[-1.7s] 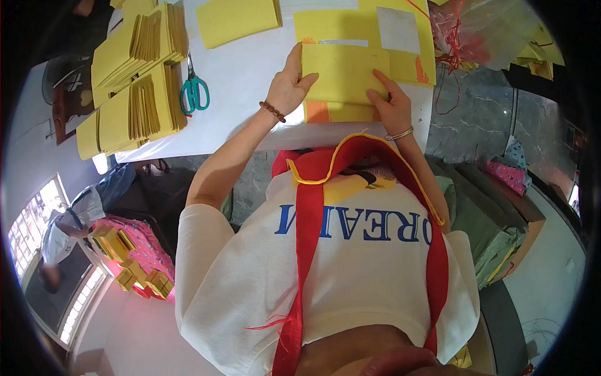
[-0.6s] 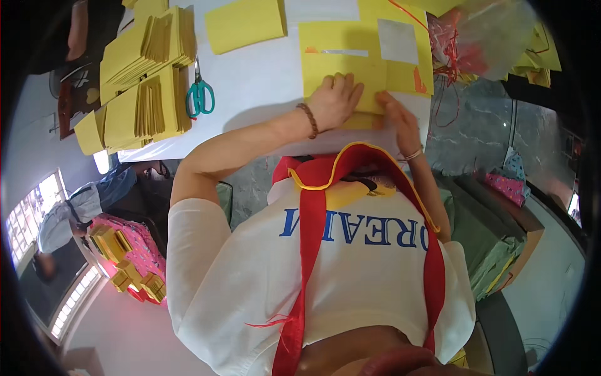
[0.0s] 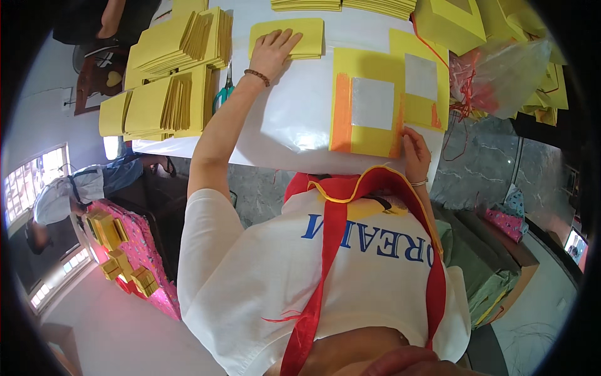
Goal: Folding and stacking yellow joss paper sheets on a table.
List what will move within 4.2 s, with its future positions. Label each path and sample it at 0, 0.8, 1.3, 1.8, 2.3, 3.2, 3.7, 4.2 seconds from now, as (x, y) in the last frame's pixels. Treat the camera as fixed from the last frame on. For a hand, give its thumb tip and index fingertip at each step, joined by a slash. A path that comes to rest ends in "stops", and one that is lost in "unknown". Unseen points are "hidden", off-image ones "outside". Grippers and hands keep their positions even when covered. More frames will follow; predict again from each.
yellow joss paper sheet with silver foil: (287, 38) (287, 34) (293, 42) (291, 55) stops
yellow joss paper sheet with silver foil: (368, 102) (368, 102) (368, 102) (368, 100) (368, 98) (369, 96) (367, 114) (366, 107)
left hand: (287, 54)/(300, 34) (300, 60)/(296, 35) (299, 42)/(295, 32) (352, 145)/(355, 133) (352, 129)/(350, 126) (335, 136)/(351, 114) (328, 144)/(342, 137) (336, 107)/(331, 103)
right hand: (406, 137)/(405, 128) (406, 138)/(406, 130) (395, 137)/(397, 127) (403, 131)/(398, 125) (407, 129)/(400, 123) (393, 134)/(395, 126) (391, 153)/(385, 141) (387, 125)/(396, 105)

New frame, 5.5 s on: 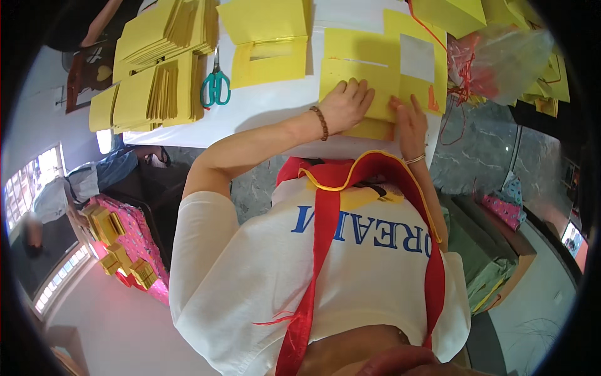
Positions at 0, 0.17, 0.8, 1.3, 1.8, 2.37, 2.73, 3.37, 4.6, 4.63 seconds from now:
yellow joss paper sheet with silver foil: (269, 42) (269, 42) (253, 41) (270, 23) hidden hidden hidden hidden hidden hidden
yellow joss paper sheet with silver foil: (360, 89) (370, 91) (266, 138) (247, 2) (275, 18) (275, 18) stops
left hand: (362, 114)/(370, 90) (347, 106)/(357, 85) (251, 141)/(266, 125) (237, 29)/(239, 5) (273, 37)/(283, 16) (261, 24)/(238, 13) (262, 20)/(244, 9) (285, 43)/(290, 19) (279, 36)/(288, 16) (279, 36)/(288, 16)
right hand: (390, 112)/(389, 101) (410, 88)/(404, 78) (308, 59)/(292, 52) (298, 20)/(303, 16) (311, 12)/(312, 9) (297, 30)/(302, 20) (299, 27)/(296, 22) (302, 29)/(299, 22) (353, 39)/(345, 28) (361, 43)/(354, 31)

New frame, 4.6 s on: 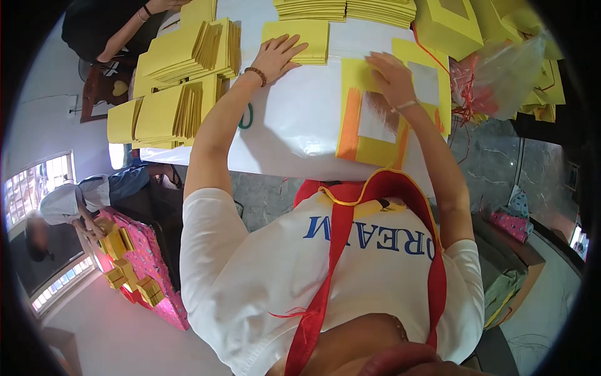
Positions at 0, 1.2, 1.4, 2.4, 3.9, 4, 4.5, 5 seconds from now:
left hand: (297, 63)/(305, 45) (327, 107)/(334, 92) (347, 150)/(354, 135) (364, 159)/(364, 123) (359, 135)/(357, 131) (358, 133)/(357, 131) (356, 133)/(356, 133) (356, 135)/(358, 136)
right hand: (374, 72)/(367, 61) (410, 132)/(410, 121) (407, 133)/(408, 123) (409, 127)/(411, 116) (412, 140)/(403, 133) (406, 143)/(403, 132) (397, 144)/(403, 129) (400, 145)/(402, 129)

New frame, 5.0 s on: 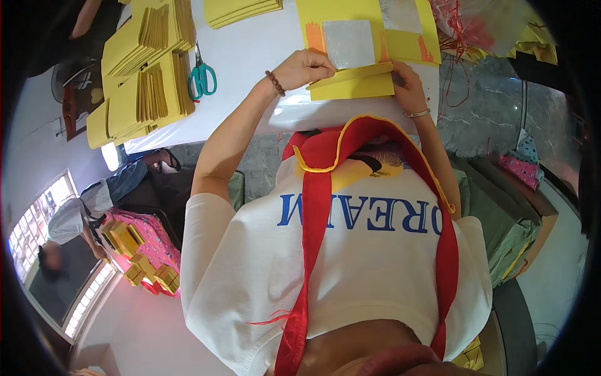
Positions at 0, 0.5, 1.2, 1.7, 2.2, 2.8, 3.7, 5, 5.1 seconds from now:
left hand: (329, 75)/(332, 76) (338, 90)/(343, 79) (329, 105)/(351, 81) (329, 101)/(349, 80) (329, 82)/(333, 68) (322, 75)/(312, 45) (315, 68)/(321, 61) (315, 49)/(313, 50) (315, 49)/(312, 51)
right hand: (385, 81)/(384, 63) (387, 80)/(382, 66) (384, 72)/(382, 64) (386, 71)/(383, 65) (380, 76)/(381, 65) (382, 77)/(382, 68) (381, 73)/(376, 61) (370, 55)/(373, 40) (370, 55)/(373, 41)

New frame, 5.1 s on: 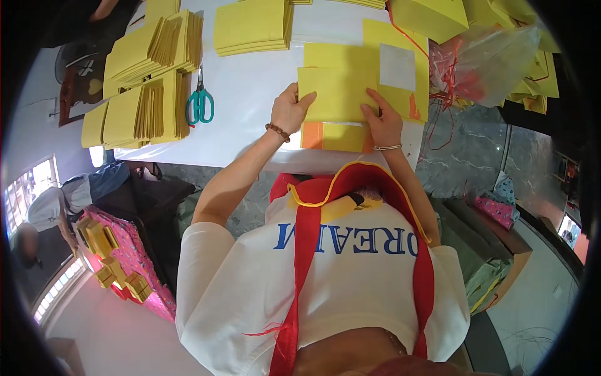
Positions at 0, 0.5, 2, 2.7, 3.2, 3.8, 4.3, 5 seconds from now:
yellow joss paper sheet with silver foil: (338, 94) (340, 93) (320, 81) (254, 25) (254, 25) (250, 37) stops
left hand: (312, 94)/(309, 94) (304, 92)/(293, 75) (325, 90)/(338, 72) (248, 45)/(263, 25) (249, 47)/(261, 18) (292, 100)/(292, 77) (306, 111)/(289, 91) (314, 142)/(319, 131)
right hand: (362, 107)/(367, 92) (362, 106)/(368, 91) (402, 123)/(395, 107) (388, 126)/(381, 119) (389, 124)/(385, 115) (377, 121)/(378, 110) (380, 115)/(379, 102) (372, 122)/(369, 116)

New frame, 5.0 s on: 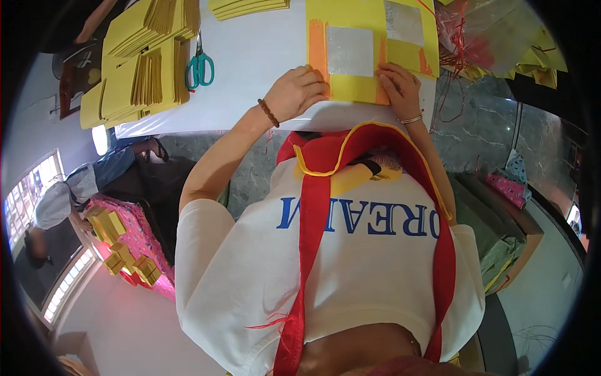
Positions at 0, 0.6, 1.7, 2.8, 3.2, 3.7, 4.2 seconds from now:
left hand: (322, 97)/(326, 85) (319, 79)/(318, 79) (308, 67)/(327, 53) (318, 65)/(305, 45) (347, 70)/(351, 45) (353, 84)/(360, 61) (349, 73)/(359, 52)
right hand: (382, 79)/(379, 73) (390, 72)/(380, 72) (381, 77)/(382, 69) (373, 78)/(378, 55) (372, 78)/(377, 55) (365, 101)/(367, 78) (390, 83)/(382, 70)

